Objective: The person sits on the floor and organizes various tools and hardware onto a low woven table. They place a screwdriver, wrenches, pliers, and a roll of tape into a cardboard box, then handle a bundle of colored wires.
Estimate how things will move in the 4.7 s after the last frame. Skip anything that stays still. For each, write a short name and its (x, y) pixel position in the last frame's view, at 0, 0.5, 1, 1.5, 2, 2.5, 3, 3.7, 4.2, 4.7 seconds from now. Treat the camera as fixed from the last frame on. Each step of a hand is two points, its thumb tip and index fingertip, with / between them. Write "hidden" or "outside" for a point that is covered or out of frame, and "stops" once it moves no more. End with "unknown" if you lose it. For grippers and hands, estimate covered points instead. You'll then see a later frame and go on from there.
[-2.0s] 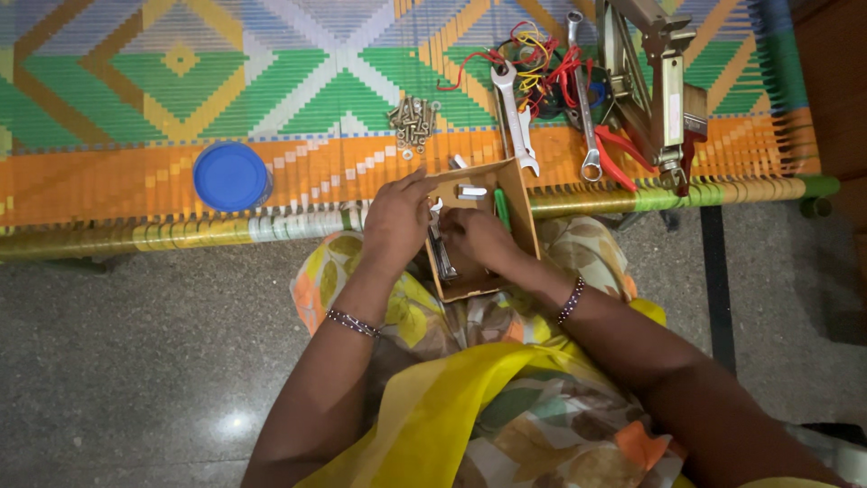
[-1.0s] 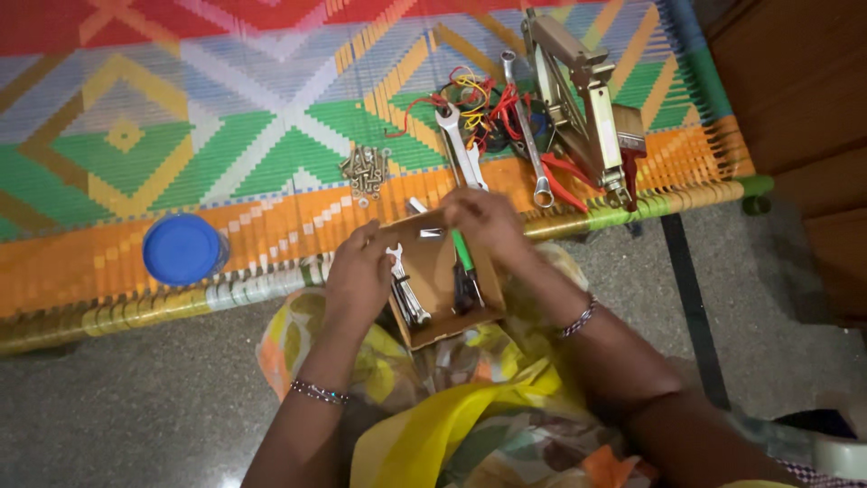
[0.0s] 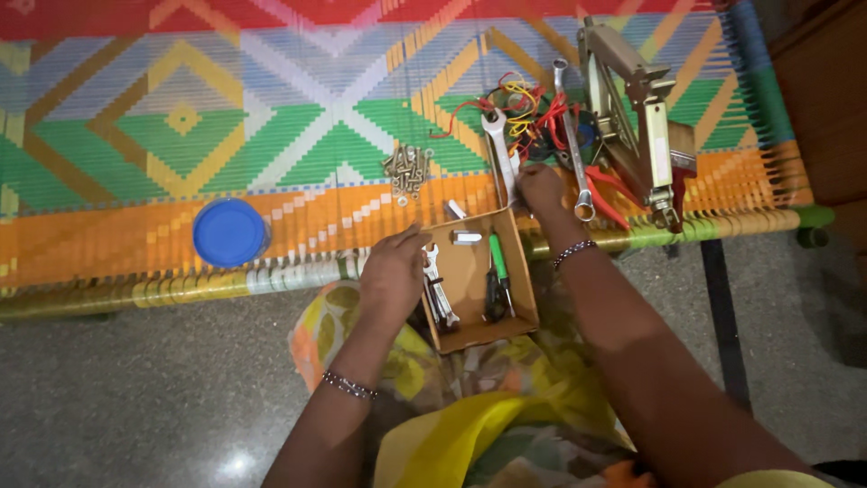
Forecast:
flat silver multi-spanner: (515, 169) (514, 182) (538, 161) (468, 284) (453, 291) (447, 300) stops
large open-ended wrench: (503, 156) (503, 156) (503, 156) (503, 156) (503, 156) (503, 156) (503, 156) (506, 178) (527, 206) (531, 200)
right hand: (519, 173)/(524, 169) (502, 171)/(510, 177) (536, 163)/(553, 133) (467, 272)/(459, 255) (459, 288)/(449, 259) (449, 293)/(446, 285) (518, 192)/(519, 182) (501, 198)/(509, 191) (525, 213)/(532, 210) (522, 215)/(534, 213)

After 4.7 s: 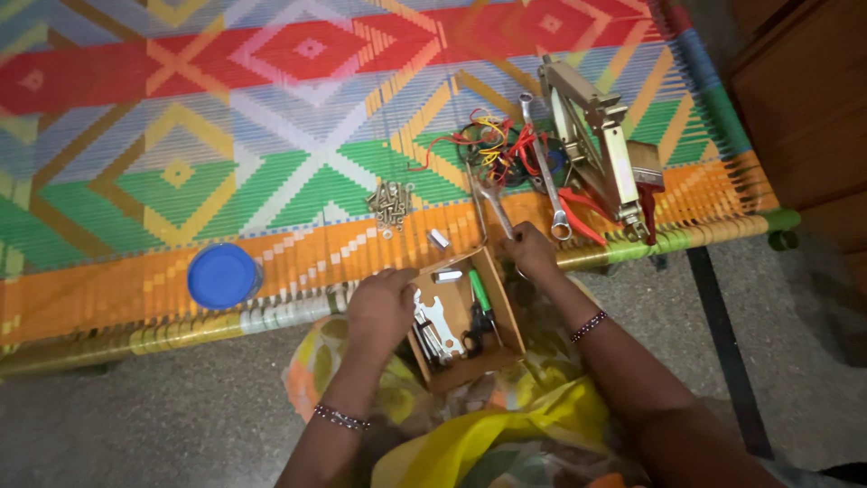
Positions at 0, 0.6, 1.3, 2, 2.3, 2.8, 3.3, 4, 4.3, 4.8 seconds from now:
small chrome socket: (439, 239) (439, 239) (439, 243) (464, 204) hidden hidden hidden (430, 273) stops
right hand: (504, 240)/(516, 237) (515, 234)/(522, 218) (446, 243)/(438, 225) (476, 220)/(471, 202) (445, 322)/(430, 311) (454, 301)/(445, 286) (444, 314)/(416, 283) (465, 331)/(462, 324) (454, 337)/(451, 325) (501, 221)/(501, 210)

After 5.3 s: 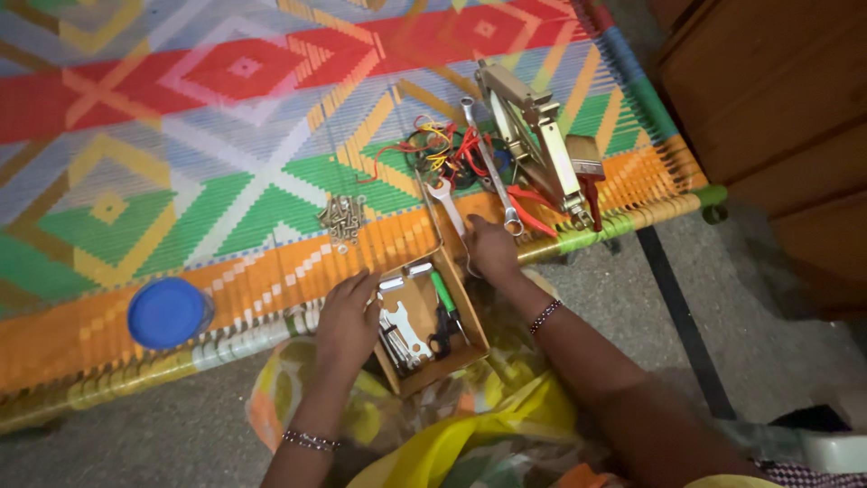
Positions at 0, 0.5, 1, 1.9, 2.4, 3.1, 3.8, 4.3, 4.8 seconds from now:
red-handled pliers: (528, 205) (518, 207) (522, 228) (389, 328) (386, 338) (390, 339) (397, 334) stops
left hand: (373, 302)/(374, 272) (375, 303)/(378, 272) (368, 297)/(378, 271) (350, 299)/(361, 267) stops
right hand: (468, 235)/(471, 217) (501, 230)/(522, 218) (507, 225)/(506, 216) (400, 335)/(406, 338) (398, 349)/(406, 306) (385, 364)/(391, 303) (400, 324)/(396, 296) (404, 321)/(399, 305) (404, 333)/(406, 311)

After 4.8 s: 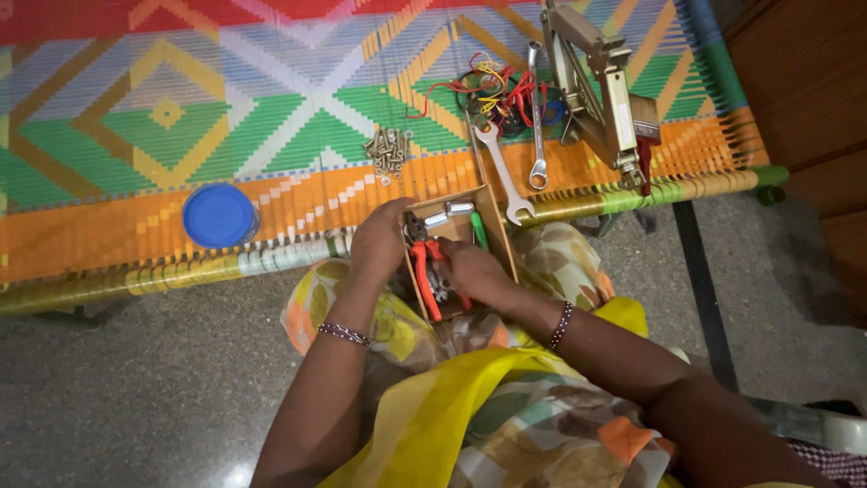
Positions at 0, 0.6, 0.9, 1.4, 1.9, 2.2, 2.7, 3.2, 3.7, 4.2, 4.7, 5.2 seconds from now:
open cardboard box: (457, 255) (454, 253) (455, 249) (451, 250) (448, 249) (452, 250) (449, 247) (457, 252) (454, 249) (434, 227) (336, 160) (314, 166)
flat silver multi-spanner: (437, 263) (437, 263) (437, 263) (437, 263) (437, 263) (437, 263) (437, 263) (437, 263) (436, 265) (420, 250) (317, 187) (308, 183)
red-handled pliers: (429, 264) (433, 265) (425, 261) (473, 255) (487, 242) (481, 230) (464, 232) (470, 220) (476, 251) (457, 230) (359, 168) (339, 166)
bunch of small wrenches: (424, 266) (424, 266) (424, 266) (424, 266) (424, 266) (424, 266) (424, 266) (424, 266) (421, 260) (404, 246) (296, 179) (294, 182)
left hand: (394, 222)/(409, 197) (405, 226)/(390, 198) (406, 226)/(388, 196) (401, 223)/(396, 186) (399, 224)/(396, 191) (407, 232)/(393, 185) (412, 238)/(390, 183) (405, 244)/(394, 188) (421, 259)/(387, 231) (391, 232)/(380, 223) (301, 188)/(278, 174) (282, 213)/(261, 188)
right hand: (436, 263)/(440, 244) (473, 238)/(473, 217) (414, 291)/(434, 228) (471, 253)/(466, 233) (487, 245)/(493, 214) (482, 234)/(493, 231) (448, 280)/(457, 238) (452, 280)/(457, 253) (488, 238)/(508, 205) (473, 210)/(480, 188) (384, 146)/(386, 126) (373, 143)/(368, 141)

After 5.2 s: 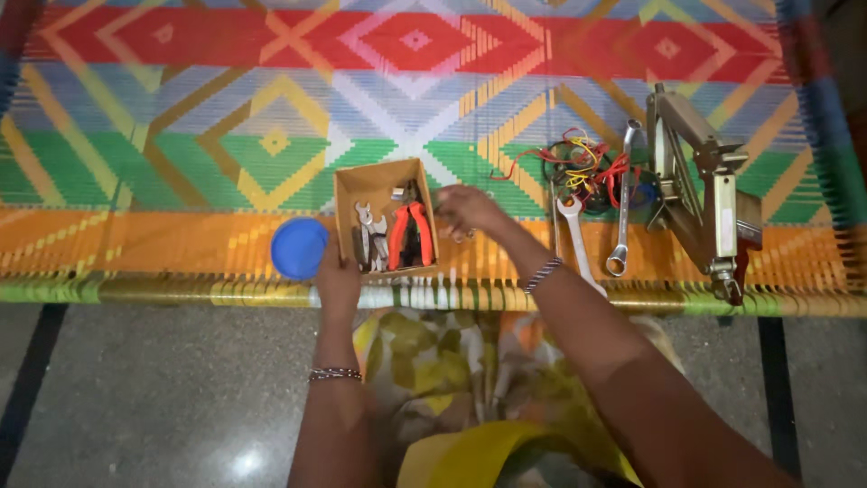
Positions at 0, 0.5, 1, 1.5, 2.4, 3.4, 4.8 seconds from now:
left hand: (347, 256)/(333, 229) (339, 265)/(333, 231) (350, 259)/(341, 221) (352, 259)/(343, 220) (362, 211)/(348, 174) (416, 218)/(448, 201) (486, 241)/(469, 206)
right hand: (445, 200)/(440, 195) (442, 239)/(453, 193) (444, 231)/(445, 206) (499, 232)/(484, 218) (405, 351)/(388, 304) (454, 409)/(421, 350) (584, 133)/(590, 124)

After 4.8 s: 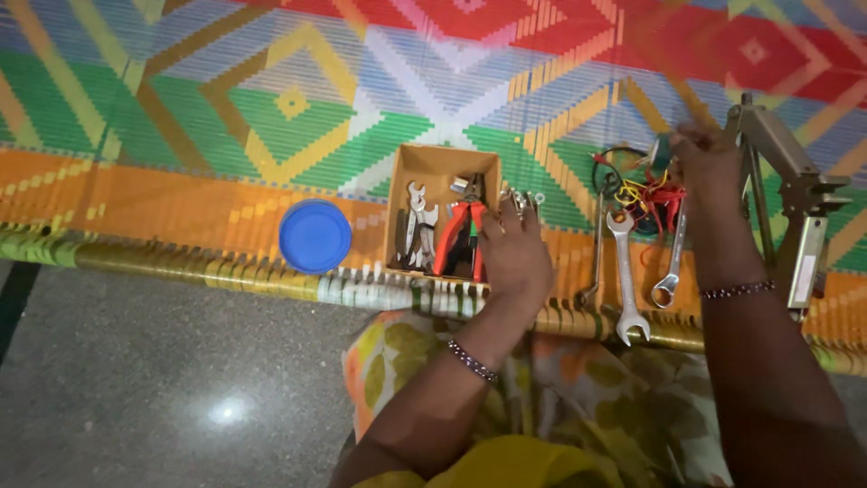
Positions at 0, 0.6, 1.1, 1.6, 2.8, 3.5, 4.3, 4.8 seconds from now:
dark green tape roll: (660, 152) (542, 170) (453, 184) (449, 181) (419, 188) stops
tangled yellow wire: (639, 191) (639, 191) (639, 191) (639, 191) hidden (667, 176) (747, 146) (539, 224)
left hand: (539, 252)/(527, 207) (584, 286)/(577, 252) (593, 303)/(587, 271) (597, 309)/(592, 281) (582, 319)/(579, 300) (575, 288)/(573, 270) (579, 271)/(587, 255) (565, 256)/(570, 239)
right hand: (671, 138)/(678, 128) (452, 200)/(443, 202) (457, 236)/(451, 236) (449, 242)/(440, 243) (467, 191)/(459, 181) (621, 220)/(629, 190) (775, 198)/(785, 182) (653, 294)/(645, 289)

